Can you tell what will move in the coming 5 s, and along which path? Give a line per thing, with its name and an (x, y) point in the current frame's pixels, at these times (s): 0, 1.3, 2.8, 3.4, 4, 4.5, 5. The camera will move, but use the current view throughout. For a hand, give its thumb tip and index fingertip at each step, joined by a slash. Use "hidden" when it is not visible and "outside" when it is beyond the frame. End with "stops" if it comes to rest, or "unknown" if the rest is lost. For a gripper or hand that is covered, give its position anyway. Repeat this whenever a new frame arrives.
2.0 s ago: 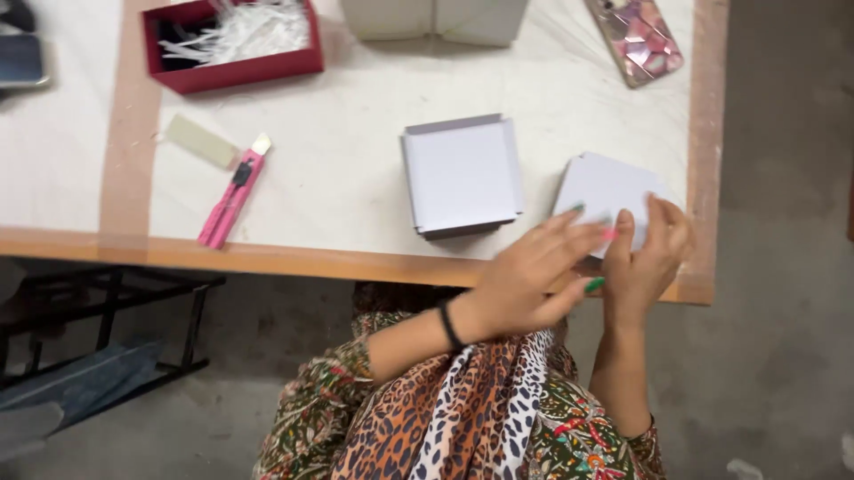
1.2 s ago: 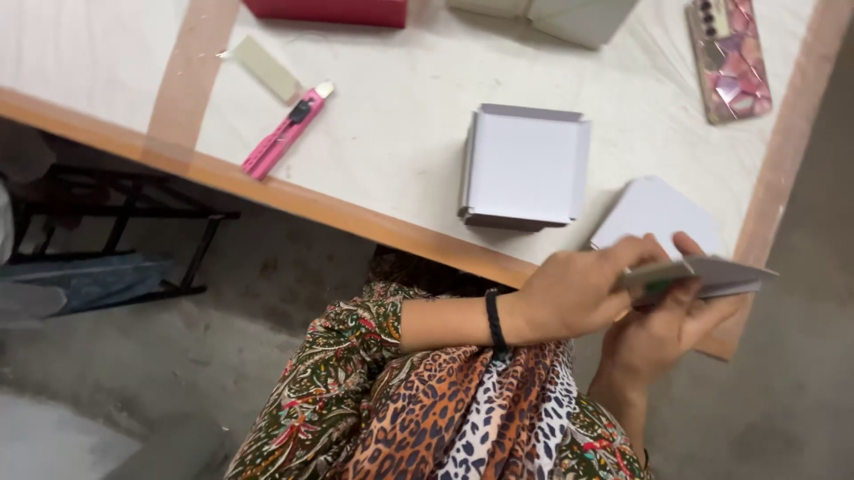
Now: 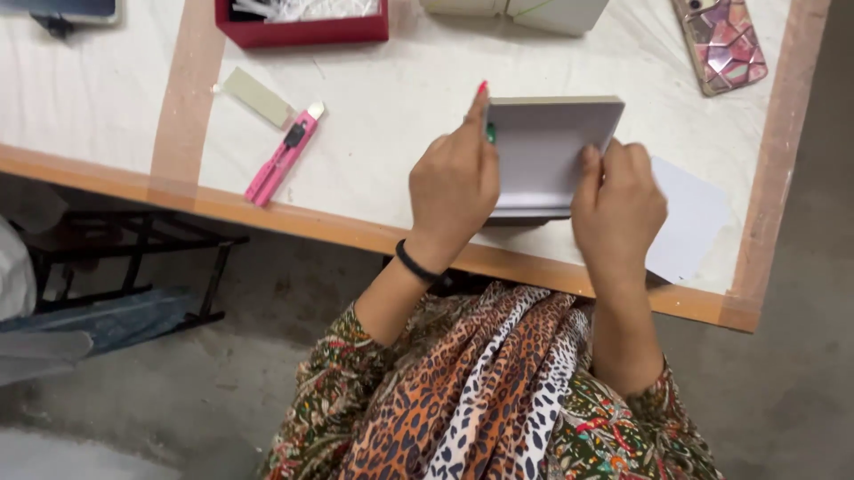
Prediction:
white cardboard box blank: (547, 155) (527, 155) hidden hidden hidden hidden hidden
white cardboard box blank: (678, 220) (697, 231) (532, 161) (524, 153) (524, 153) (524, 153) hidden
white cardboard box blank: hidden hidden (678, 223) (690, 223) (753, 276) (671, 246) (555, 139)
left hand: (479, 142)/(473, 84) (662, 253)/(648, 178) (510, 147)/(478, 79) (691, 253)/(725, 204) (677, 287)/(692, 260) (594, 285)/(621, 205) (525, 118)/(502, 50)
right hand: (585, 158)/(600, 146) (703, 272)/(748, 255) (577, 174)/(603, 141) (702, 260)/(729, 253) (713, 287)/(698, 270) (661, 240)/(684, 223) (594, 170)/(607, 153)

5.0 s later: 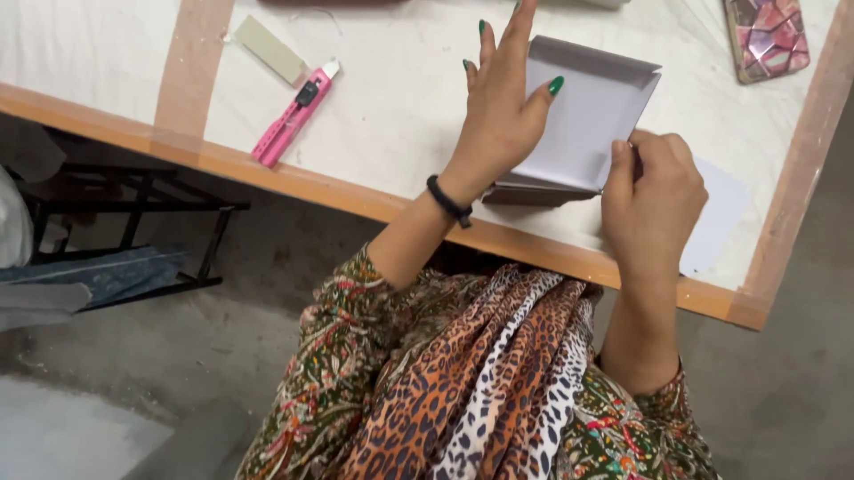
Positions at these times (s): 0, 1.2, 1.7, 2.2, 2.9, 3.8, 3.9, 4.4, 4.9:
white cardboard box blank: (579, 117) (550, 127) (550, 127) (550, 127) hidden hidden hidden hidden hidden
white cardboard box blank: (707, 220) (705, 186) (766, 257) (648, 219) (577, 123) (549, 133) stops
white cardboard box blank: hidden hidden (736, 198) (736, 198) (736, 198) (736, 198) (712, 190) (750, 246) (634, 218)
left hand: (547, 94)/(530, 17) (663, 269)/(705, 229) (699, 256)/(686, 145) (634, 185)/(625, 141) (549, 84)/(570, 29) (629, 221)/(654, 152) (671, 287)/(699, 224) (709, 260)/(707, 152) (620, 222)/(625, 188)
right hand: (617, 154)/(633, 136) (722, 200)/(768, 189) (774, 276)/(801, 263) (657, 198)/(727, 150) (612, 148)/(631, 112) (665, 188)/(691, 162) (696, 216)/(737, 203) (767, 260)/(777, 242) (655, 219)/(699, 187)

